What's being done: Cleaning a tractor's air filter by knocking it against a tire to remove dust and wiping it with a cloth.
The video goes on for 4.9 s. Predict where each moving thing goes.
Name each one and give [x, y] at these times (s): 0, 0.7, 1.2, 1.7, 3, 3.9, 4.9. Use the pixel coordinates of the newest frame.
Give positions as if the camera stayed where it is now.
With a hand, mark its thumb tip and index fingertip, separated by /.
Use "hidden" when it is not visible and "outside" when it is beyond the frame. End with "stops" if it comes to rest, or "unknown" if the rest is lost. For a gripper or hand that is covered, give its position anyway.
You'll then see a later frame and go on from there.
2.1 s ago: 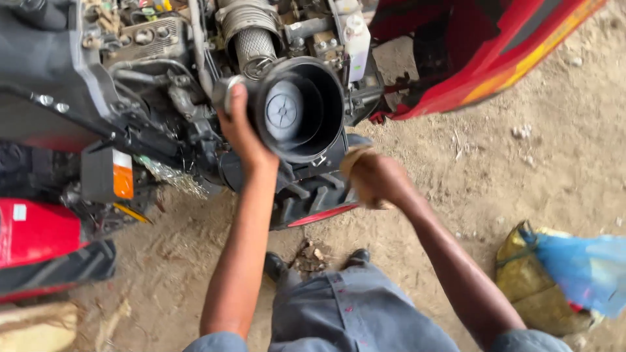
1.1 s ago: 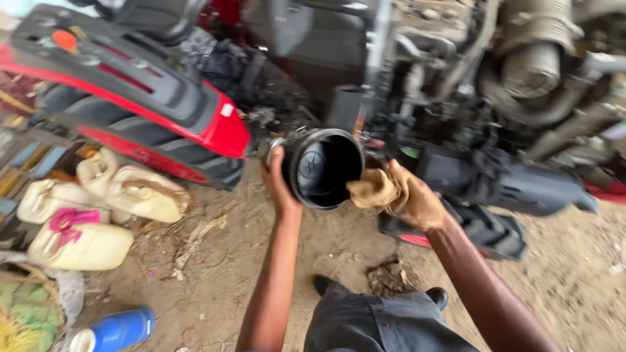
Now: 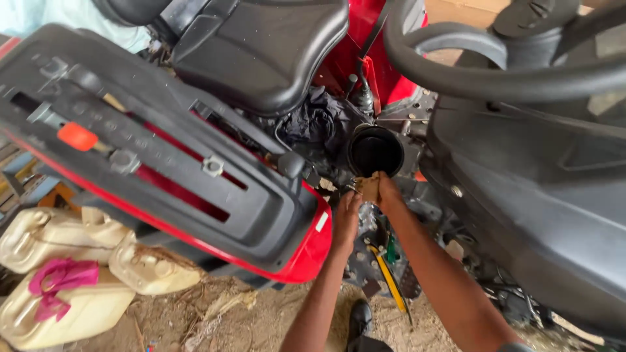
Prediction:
tan cloth rag: [368, 188] [380, 228] outside outside outside outside outside
left hand: [357, 196]/[354, 191] [364, 229]/[369, 224] outside outside outside outside outside
right hand: [378, 170]/[370, 175] [394, 243]/[390, 230] outside outside outside outside outside

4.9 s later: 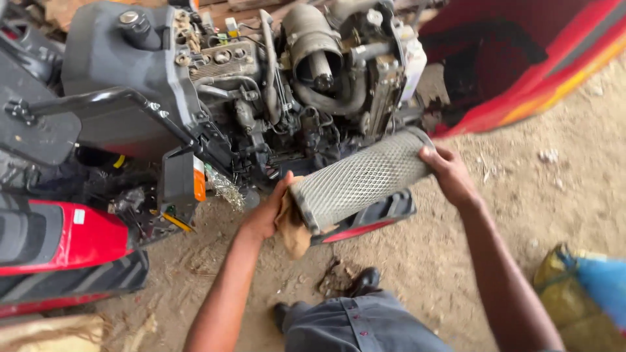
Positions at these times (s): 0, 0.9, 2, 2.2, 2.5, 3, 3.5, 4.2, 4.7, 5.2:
tan cloth rag: [292, 227] [378, 226] [415, 185] [411, 188] [412, 187] [418, 184] [452, 214] [412, 187] stops
cylindrical mesh air filter: [362, 180] [477, 236] [495, 172] [490, 164] [477, 179] [475, 187] [462, 202] [463, 174] [478, 169] [444, 184]
left hand: [286, 173]/[314, 184] [387, 210]/[387, 220] [398, 202]/[405, 184] [396, 203]/[403, 187] [398, 204]/[404, 187] [405, 200]/[407, 195] [450, 205]/[447, 210] [398, 199]/[402, 181] [411, 193]/[405, 182] [426, 190]/[418, 198]
right hand: [424, 150]/[413, 145] [481, 269]/[483, 266] [461, 206]/[464, 209] [465, 205]/[470, 205] [442, 209]/[447, 211] [463, 222]/[463, 222] [434, 246]/[447, 239] [449, 210]/[446, 209] [457, 208]/[458, 207] [446, 227]/[442, 230]

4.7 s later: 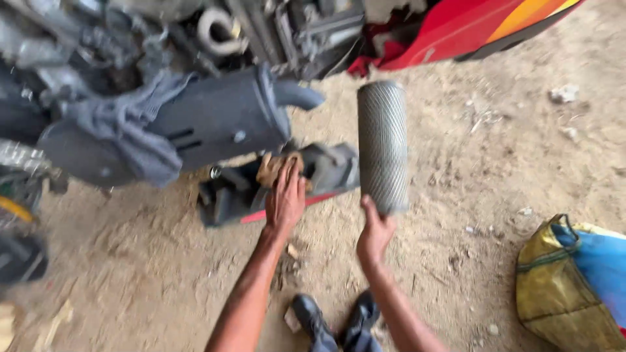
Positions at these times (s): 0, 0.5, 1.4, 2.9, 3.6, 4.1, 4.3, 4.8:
tan cloth rag: [279, 170] [265, 171] stops
cylindrical mesh air filter: [382, 147] [331, 174] [371, 164] [421, 145] [386, 152] [353, 160] [337, 182] [429, 142]
left hand: [305, 177]/[298, 159] [315, 176]/[323, 181] [312, 180]/[315, 179] [321, 175]/[325, 173] [307, 182]/[312, 179] [311, 181]/[313, 180] [322, 179]/[333, 182] [312, 178]/[299, 154]
right hand: [364, 203]/[374, 197] [344, 232]/[342, 234] [347, 215]/[362, 208] [402, 198]/[406, 192] [344, 208]/[353, 204] [346, 207]/[350, 205] [360, 222]/[352, 221] [391, 192]/[401, 189]

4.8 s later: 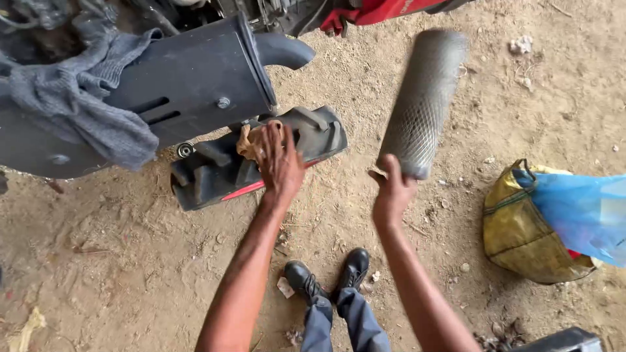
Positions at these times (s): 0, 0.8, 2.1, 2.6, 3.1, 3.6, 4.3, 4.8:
cylindrical mesh air filter: [424, 104] [333, 130] [350, 148] [343, 166] [424, 103] [328, 125] [335, 119] [340, 140]
left hand: [301, 150]/[286, 124] [291, 168]/[280, 133] [291, 165]/[280, 131] [324, 161]/[326, 165] [306, 149]/[293, 131] [300, 134]/[280, 115] [287, 139]/[269, 126] [290, 140]/[276, 129]
right hand: [388, 158]/[395, 154] [333, 178]/[344, 165] [348, 200]/[351, 194] [398, 212]/[382, 217] [378, 166]/[380, 164] [354, 156]/[353, 151] [332, 167]/[331, 165] [332, 183]/[335, 181]

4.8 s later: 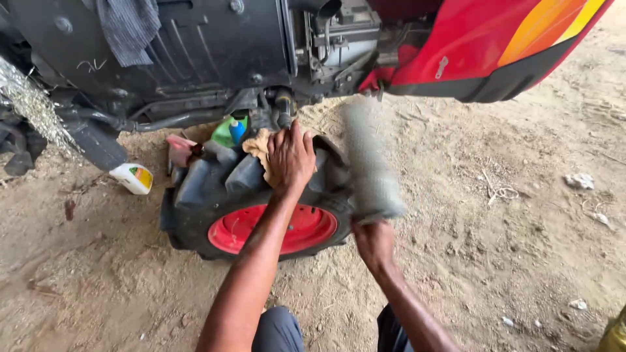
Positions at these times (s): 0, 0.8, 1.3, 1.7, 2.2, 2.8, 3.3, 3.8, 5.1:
cylindrical mesh air filter: [371, 159] [385, 120] [390, 127] [403, 129] [375, 172] [409, 111] [414, 110] [389, 122] [371, 143]
left hand: [309, 132]/[295, 117] [313, 134]/[296, 122] [311, 136]/[295, 122] [325, 142]/[313, 125] [362, 171]/[360, 166] [319, 153]/[301, 129] [321, 152]/[306, 129] [321, 154]/[305, 131] [319, 153]/[308, 145]
right hand: [357, 218]/[360, 219] [366, 194]/[370, 190] [383, 183]/[386, 176] [393, 185]/[398, 182] [370, 234]/[369, 226] [389, 170]/[392, 164] [382, 185]/[384, 184] [374, 191]/[375, 187] [362, 204]/[364, 201]

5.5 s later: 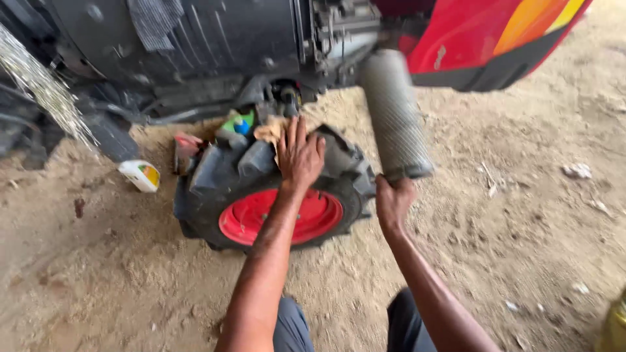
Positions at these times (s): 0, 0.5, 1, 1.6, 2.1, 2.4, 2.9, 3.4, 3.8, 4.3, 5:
cylindrical mesh air filter: [395, 115] [365, 135] [365, 165] [373, 130] [407, 106] [395, 103] [433, 90] [372, 135] [366, 133] [402, 91] [404, 117]
left hand: [323, 138]/[313, 133] [323, 136]/[311, 124] [361, 157]/[347, 152] [331, 160]/[318, 131] [327, 161]/[316, 131] stops
right hand: [381, 180]/[379, 177] [369, 187]/[372, 179] [364, 232]/[378, 213] [371, 183]/[375, 169] [386, 167]/[387, 165] [397, 161]/[400, 150] [397, 160]/[405, 153] [374, 180]/[381, 172] [372, 178]/[376, 176] [385, 158]/[384, 156] [392, 176]/[393, 173]

